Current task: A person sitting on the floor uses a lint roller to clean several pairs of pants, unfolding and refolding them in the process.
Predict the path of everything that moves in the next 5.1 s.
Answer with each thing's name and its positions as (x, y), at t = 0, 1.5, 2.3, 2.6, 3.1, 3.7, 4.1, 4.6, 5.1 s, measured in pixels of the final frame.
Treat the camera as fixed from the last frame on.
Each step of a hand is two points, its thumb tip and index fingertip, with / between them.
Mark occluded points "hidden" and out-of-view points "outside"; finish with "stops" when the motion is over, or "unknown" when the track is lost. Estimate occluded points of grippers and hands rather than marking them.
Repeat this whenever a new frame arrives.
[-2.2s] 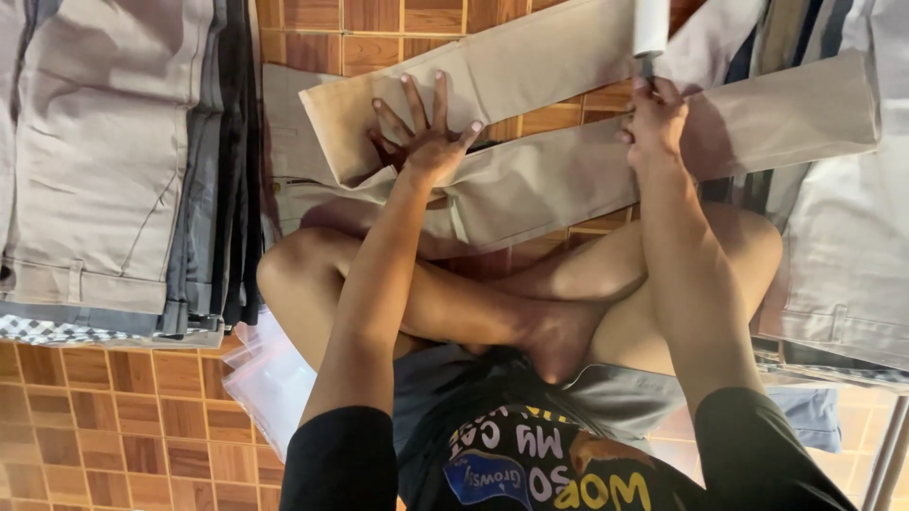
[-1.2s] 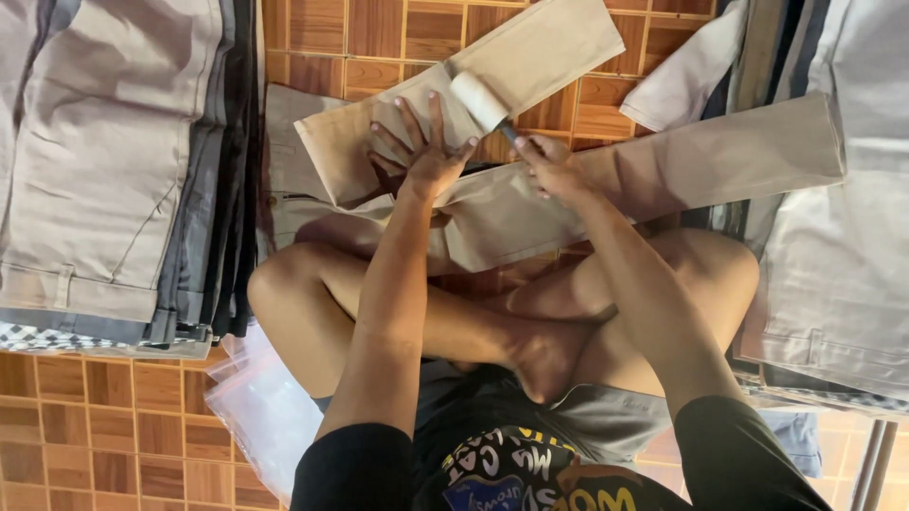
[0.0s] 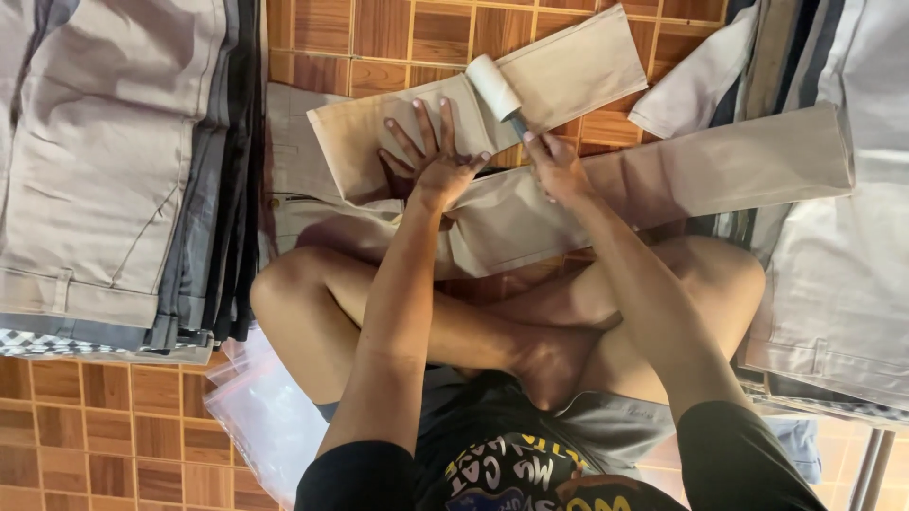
white lint roller with gray handle: (498, 95) (636, 84) (617, 60) (572, 63) (860, 117) (613, 72) (487, 169) (515, 143) (658, 111)
beige khaki pants: (490, 202) (497, 198) (503, 195) (501, 195) (532, 184) (508, 187) (493, 202) (501, 197) (508, 191)
left hand: (485, 151)/(444, 100) (491, 148)/(440, 101) (486, 148)/(439, 102) (493, 146)/(446, 103) (501, 121)/(474, 85) (440, 133)/(394, 85) (440, 167)/(396, 114) (462, 192)/(399, 116) (461, 177)/(396, 116)
right hand: (532, 132)/(529, 151) (624, 139)/(617, 147) (609, 99)/(626, 96) (593, 107)/(599, 107) (877, 116)/(850, 90) (609, 109)/(610, 139) (524, 199)/(523, 212) (542, 190)/(538, 202) (633, 151)/(616, 167)

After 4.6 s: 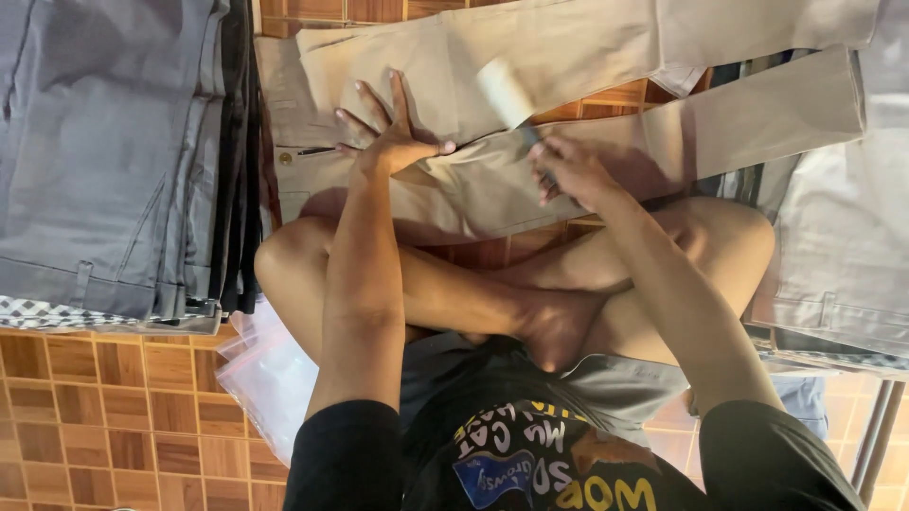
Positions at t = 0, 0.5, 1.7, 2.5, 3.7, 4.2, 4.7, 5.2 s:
white lint roller with gray handle: (510, 101) (657, 60) (652, 23) (585, 41) (583, 33) (597, 30) (566, 35) (475, 114)
beige khaki pants: (497, 156) (504, 150) (514, 146) (508, 144) (508, 146) (508, 146) (505, 143) (505, 125)
left hand: (457, 151)/(390, 75) (456, 136)/(387, 75) stops
right hand: (540, 149)/(536, 162) (632, 105)/(615, 123) (617, 76)/(601, 94) (551, 102)/(548, 112) (573, 104)/(592, 102) (585, 101)/(609, 94) (567, 110)/(583, 103) (531, 165)/(546, 150)

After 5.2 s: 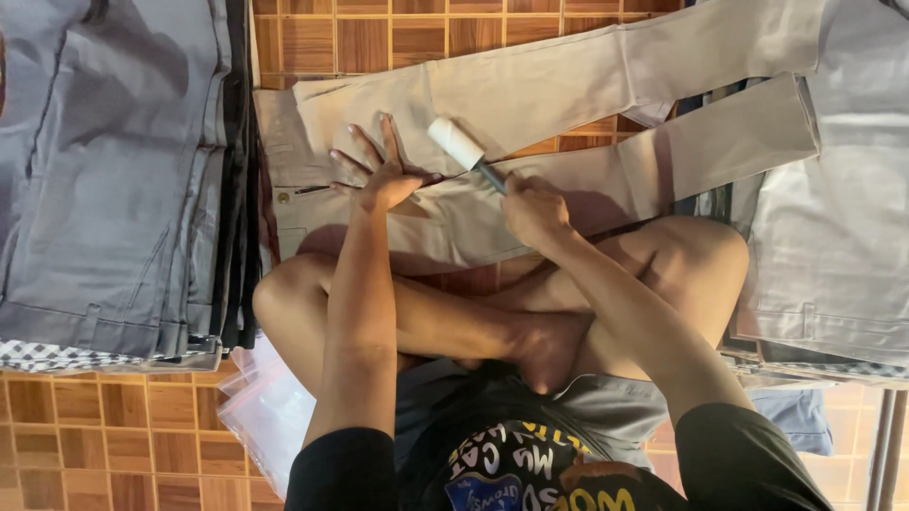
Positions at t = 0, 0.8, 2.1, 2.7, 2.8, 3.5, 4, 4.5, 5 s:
white lint roller with gray handle: (463, 149) (538, 99) (592, 42) (582, 59) (576, 59) (505, 174) (505, 164) (492, 158) (493, 131)
beige khaki pants: (490, 159) (494, 179) (489, 155) (520, 157) (545, 165) (522, 198) (517, 189) stops
left hand: (442, 173)/(378, 114) (440, 177)/(375, 116) (568, 163)/(565, 129) (575, 180)/(579, 157) (518, 140)/(517, 123) (446, 182)/(370, 124) stops
right hand: (519, 194)/(532, 180) (532, 163)/(548, 175) (583, 94)/(571, 93) (592, 97)/(580, 105) (592, 91)/(578, 107) (540, 164)/(547, 165) (540, 159)/(548, 164) (528, 167)/(544, 177) (528, 156)/(537, 163)

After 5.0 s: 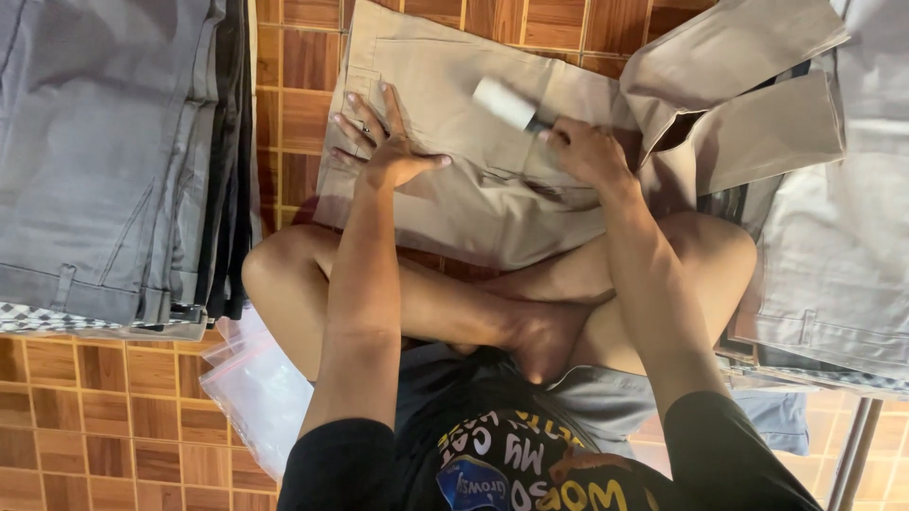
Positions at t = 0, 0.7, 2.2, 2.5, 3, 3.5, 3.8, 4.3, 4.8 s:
white lint roller with gray handle: (511, 108) (515, 110) (567, 65) (617, 76) (539, 113) (563, 81) (507, 138) (472, 126) (469, 87)
left hand: (452, 163)/(379, 87) (452, 165)/(378, 86) (379, 101)/(349, 82) (416, 107)/(403, 118) (421, 105)/(411, 118) (419, 106)/(417, 111) (420, 105)/(416, 111) (373, 60)/(392, 94) (409, 149)/(406, 98)
right hand: (546, 138)/(554, 145) (543, 146)/(549, 158) (576, 113)/(584, 106) (622, 122)/(630, 133) (570, 140)/(579, 132) (568, 132)/(583, 126) (539, 156)/(556, 153) (506, 144)/(519, 137) (501, 105)/(515, 99)

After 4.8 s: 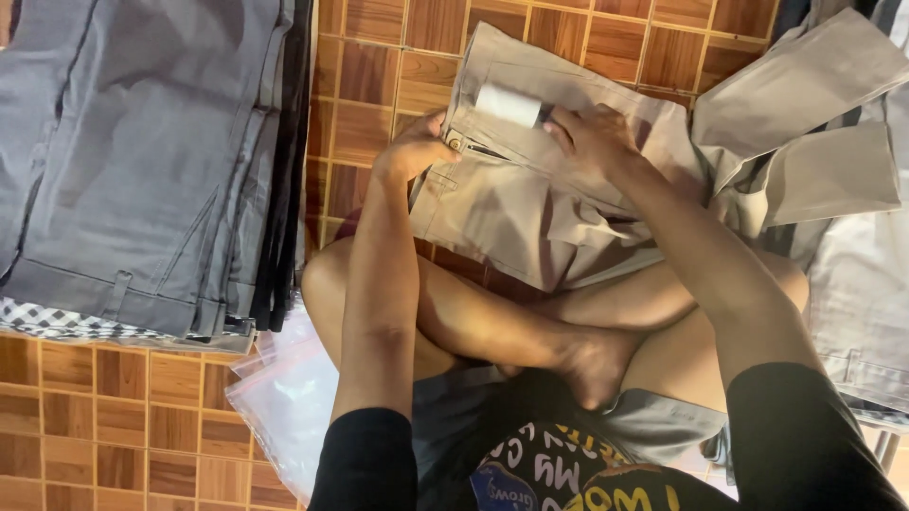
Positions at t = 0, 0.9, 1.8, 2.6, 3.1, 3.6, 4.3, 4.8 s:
white lint roller with gray handle: (517, 108) (497, 97) (501, 56) (654, 106) outside outside hidden hidden
beige khaki pants: (575, 185) (573, 183) (567, 180) (570, 179) (585, 178) (584, 183) (575, 100) (562, 85)
left hand: (462, 167)/(461, 116) (456, 153)/(453, 137) (458, 118)/(460, 117) (454, 116)/(456, 112) (464, 137)/(461, 117) (466, 84)/(455, 91) (411, 20)/(408, 25) (317, 142)/(366, 129)
right hand: (550, 128)/(561, 122) (531, 116)/(526, 111) (525, 89)/(529, 102) (625, 143)/(621, 145) (814, 2)/outside outside (830, 55)/(834, 55) (715, 269)/(733, 262)

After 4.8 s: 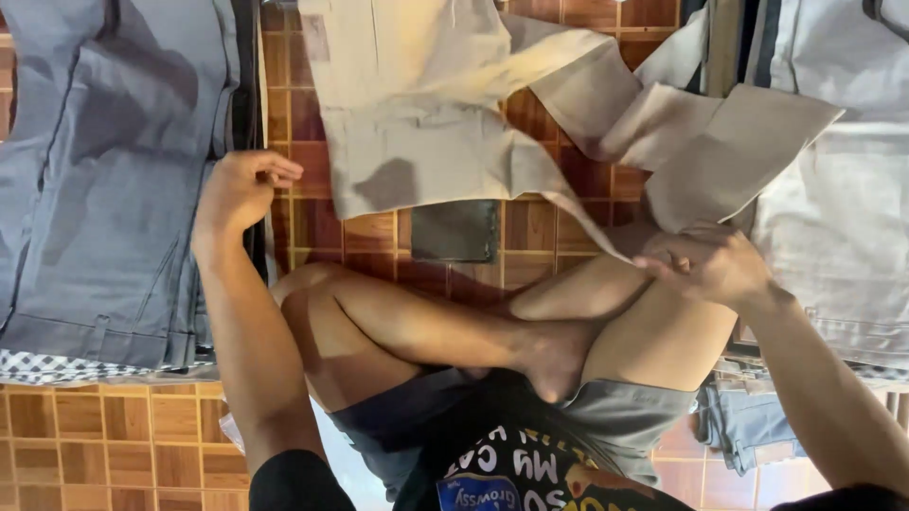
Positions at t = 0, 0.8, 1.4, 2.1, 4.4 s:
beige khaki pants: (476, 106) (457, 162) (455, 163) (433, 131) (405, 98)
left hand: (260, 189)/(303, 171) (413, 232)/(372, 154) (386, 226)/(359, 173) (388, 128)/(348, 96) (443, 162)/(378, 105)
right hand: (646, 253)/(663, 244) (626, 174)/(638, 151) (665, 130)/(669, 118) (603, 171)/(634, 174) unknown

